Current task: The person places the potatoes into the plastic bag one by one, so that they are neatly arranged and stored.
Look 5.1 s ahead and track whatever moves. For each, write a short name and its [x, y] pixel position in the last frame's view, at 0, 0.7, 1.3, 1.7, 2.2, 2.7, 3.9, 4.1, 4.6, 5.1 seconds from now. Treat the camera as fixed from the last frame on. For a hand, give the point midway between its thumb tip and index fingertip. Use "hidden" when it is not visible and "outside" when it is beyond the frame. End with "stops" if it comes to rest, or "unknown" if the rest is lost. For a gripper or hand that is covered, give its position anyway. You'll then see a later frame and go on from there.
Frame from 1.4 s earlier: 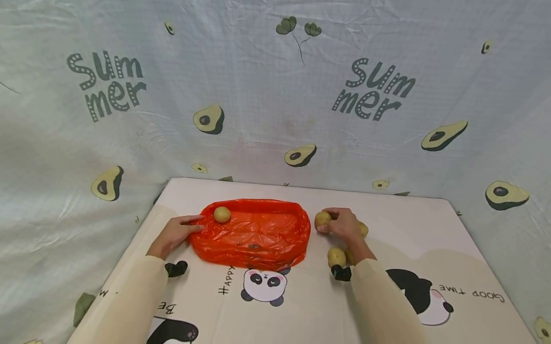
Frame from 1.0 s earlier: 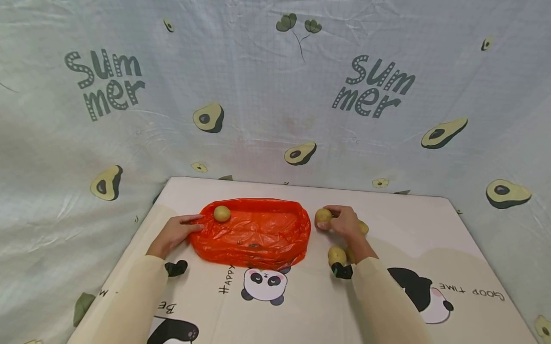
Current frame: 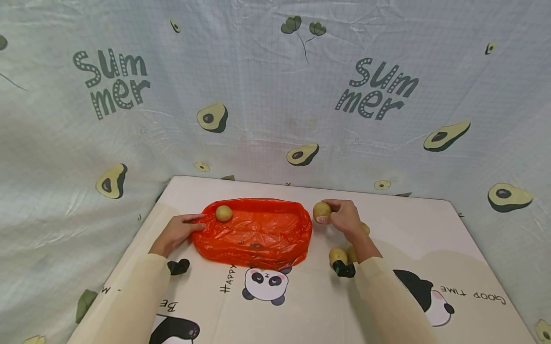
round yellow potato: [322, 212] [312, 210] [307, 211] [304, 212] [297, 212] [293, 212] [279, 214] [277, 214] [273, 214] [269, 214]
right hand: [316, 209] [307, 207] [301, 208] [297, 209] [292, 209] [286, 210] [272, 212] [270, 212] [266, 212] [262, 212]

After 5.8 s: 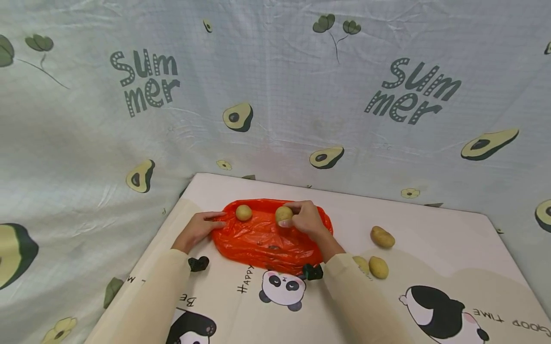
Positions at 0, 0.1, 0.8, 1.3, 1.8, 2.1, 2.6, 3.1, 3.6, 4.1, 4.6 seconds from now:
round yellow potato: [284, 216] [283, 216] [279, 216] [276, 215] [274, 214] [273, 215] stops
right hand: [278, 213] [277, 213] [273, 213] [271, 212] [268, 211] [268, 210] stops

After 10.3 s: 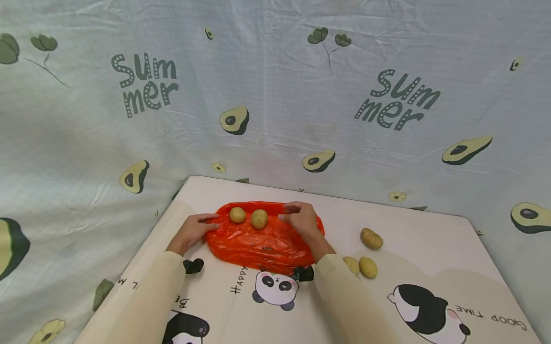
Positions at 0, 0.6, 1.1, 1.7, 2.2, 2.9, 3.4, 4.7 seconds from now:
right hand: [279, 211] [287, 211] [293, 210] [302, 207] [312, 205] [327, 206] [342, 210] [368, 227]

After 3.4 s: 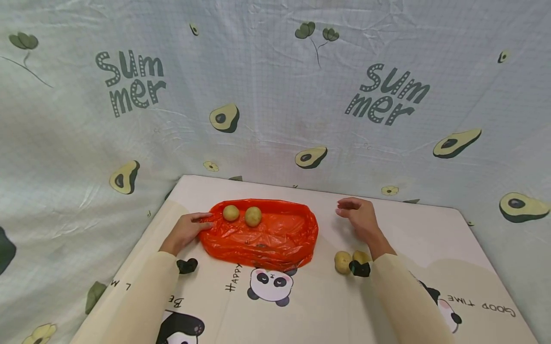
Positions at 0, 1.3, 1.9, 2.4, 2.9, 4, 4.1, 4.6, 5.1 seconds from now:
oblong brownish potato: [365, 234] [365, 234] [364, 233] [363, 233] [362, 232] [360, 233] [359, 232] [356, 230] [348, 227]
right hand: [334, 206] [361, 222] [357, 227] [356, 229] [355, 230] [353, 231] [352, 230] [347, 228] [340, 225]

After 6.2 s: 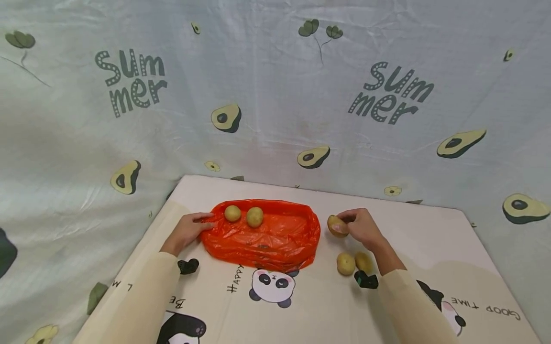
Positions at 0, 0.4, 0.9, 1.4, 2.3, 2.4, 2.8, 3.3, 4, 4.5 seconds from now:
oblong brownish potato: [337, 226] [332, 224] [327, 224] [323, 223] [315, 222] [314, 223] [312, 223] [308, 221] [300, 221] [296, 220]
right hand: [330, 221] [324, 219] [320, 219] [317, 219] [309, 217] [308, 217] [307, 217] [302, 217] [294, 216] [291, 216]

